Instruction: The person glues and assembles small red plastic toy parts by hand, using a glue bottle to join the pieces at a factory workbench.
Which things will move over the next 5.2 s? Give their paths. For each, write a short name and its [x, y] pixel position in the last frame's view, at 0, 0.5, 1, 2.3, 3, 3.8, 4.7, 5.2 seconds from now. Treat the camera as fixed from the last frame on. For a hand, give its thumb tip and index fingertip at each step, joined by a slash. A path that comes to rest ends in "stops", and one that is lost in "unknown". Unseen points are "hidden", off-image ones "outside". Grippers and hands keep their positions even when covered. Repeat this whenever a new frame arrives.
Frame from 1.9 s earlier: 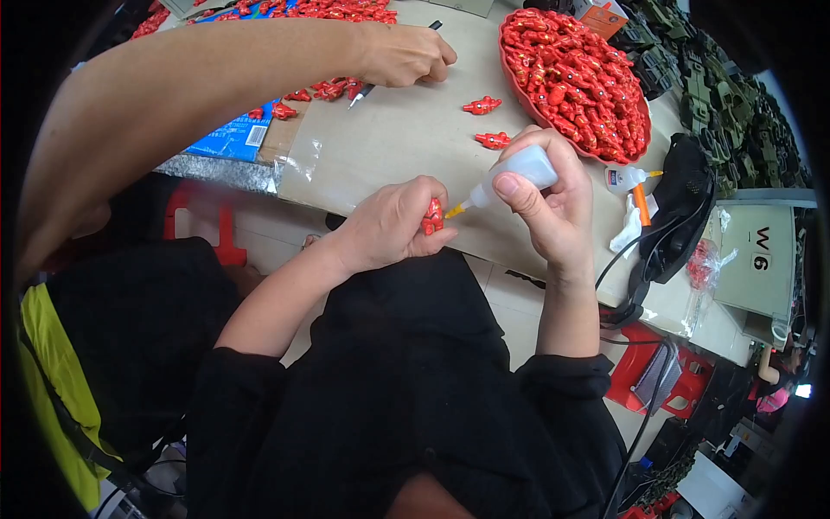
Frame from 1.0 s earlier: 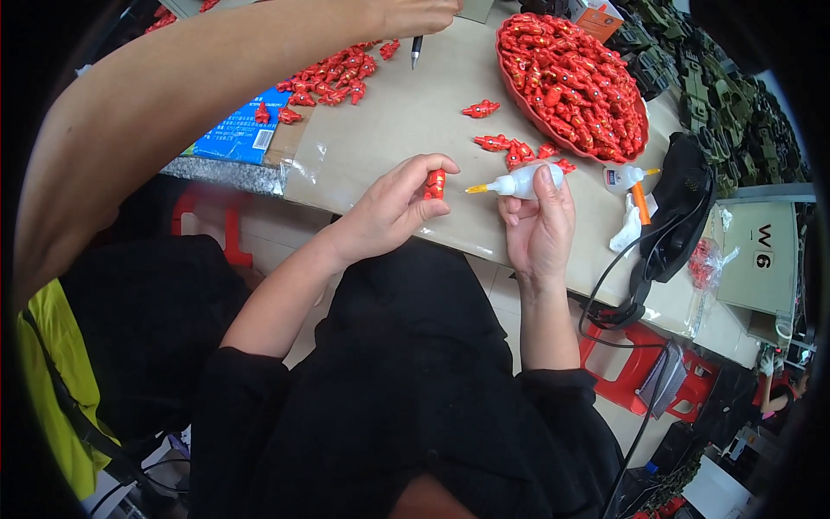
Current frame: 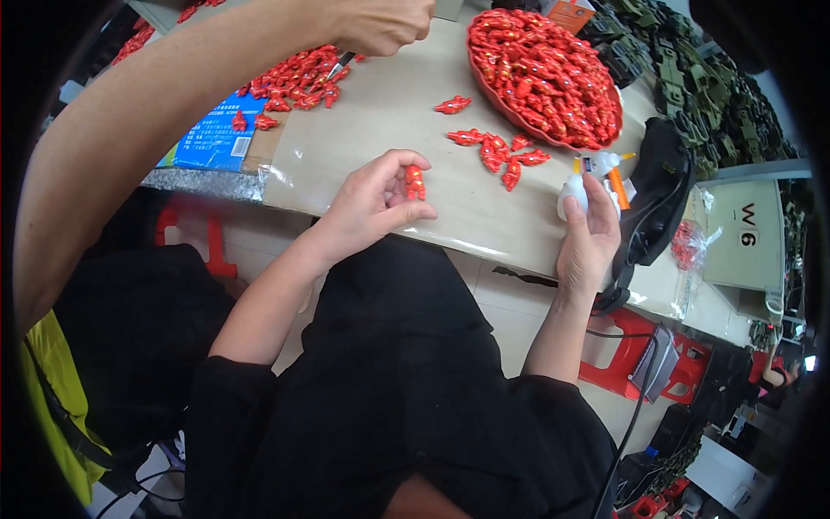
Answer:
small red plastic toy figure: [415, 183] [425, 180] [437, 197] [435, 204] [434, 209] [432, 207] [439, 209] [438, 210]
left hand: [434, 210]/[427, 174] [422, 177]/[432, 172] [427, 193]/[440, 186] [434, 214]/[446, 199] [427, 220]/[444, 207] stops
right hand: [570, 200]/[592, 179] [581, 206]/[597, 199] [471, 206]/[466, 194] [450, 211]/[449, 210] [449, 215]/[447, 213] [446, 214]/[445, 215] [453, 217]/[452, 215] [453, 216]/[452, 217]

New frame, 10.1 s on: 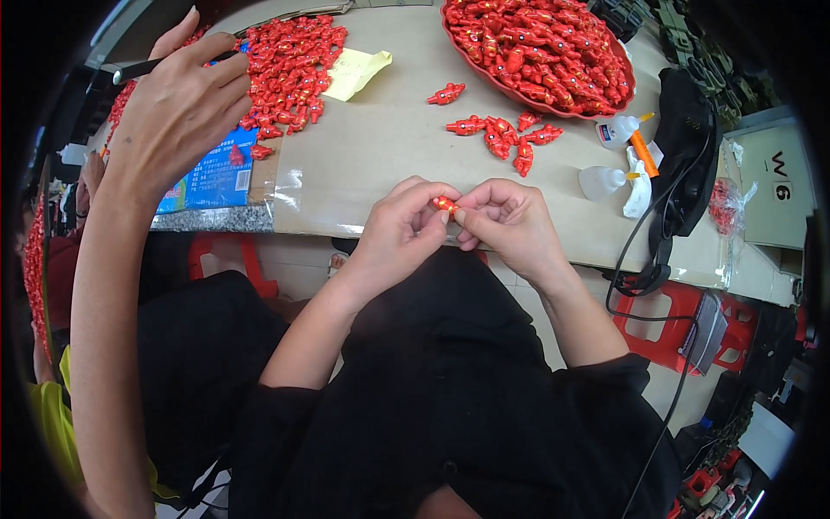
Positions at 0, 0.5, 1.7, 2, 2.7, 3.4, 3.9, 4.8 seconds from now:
small red plastic toy figure: [445, 204] [450, 199] [444, 201] [443, 196] [449, 199] [456, 212] [456, 219] [465, 222]
left hand: [444, 219]/[455, 202] [443, 198]/[454, 193] [443, 213]/[458, 197] [441, 209]/[456, 192] [450, 211]/[463, 195] [451, 223]/[463, 207] [451, 231]/[464, 214] unknown
right hand: [462, 212]/[461, 213] [477, 197]/[465, 203] [463, 206]/[461, 205] [459, 202]/[459, 202] [477, 199]/[473, 198] [479, 197]/[469, 195] [482, 192]/[472, 192] [489, 192]/[477, 193]

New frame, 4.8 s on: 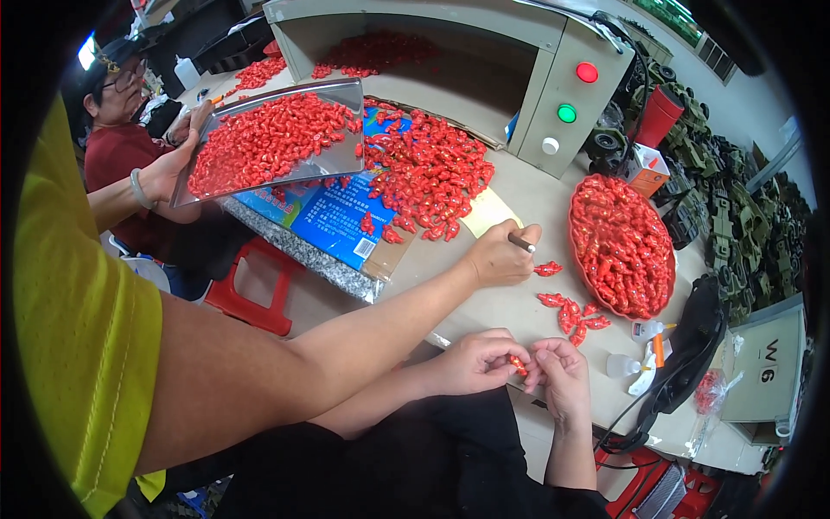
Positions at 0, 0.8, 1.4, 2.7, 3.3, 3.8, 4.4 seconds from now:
small red plastic toy figure: [519, 366] [517, 368] [516, 366] [518, 349] [516, 339] [515, 321] [524, 310]
right hand: [545, 351]/[536, 349] [543, 356]/[536, 350] [541, 356]/[534, 350] [564, 320]/[560, 293] [525, 172]/[520, 172] [571, 282]/[564, 267] [563, 331]/[557, 322]

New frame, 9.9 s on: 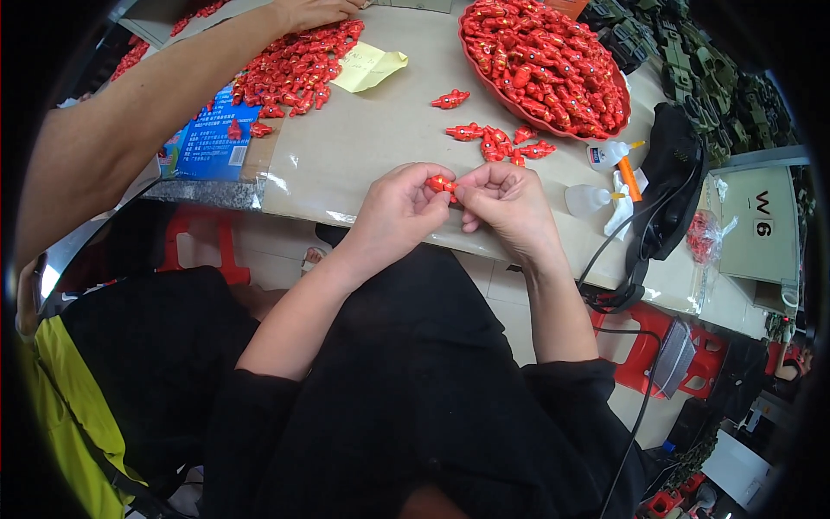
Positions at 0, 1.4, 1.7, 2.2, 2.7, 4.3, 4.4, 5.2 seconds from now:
left hand: [445, 202]/[450, 185] [441, 204]/[450, 181] [441, 205]/[450, 182] [439, 208]/[450, 186] [435, 173]/[446, 172] [444, 180]/[459, 170] [447, 183]/[460, 168] [462, 217]/[457, 186]

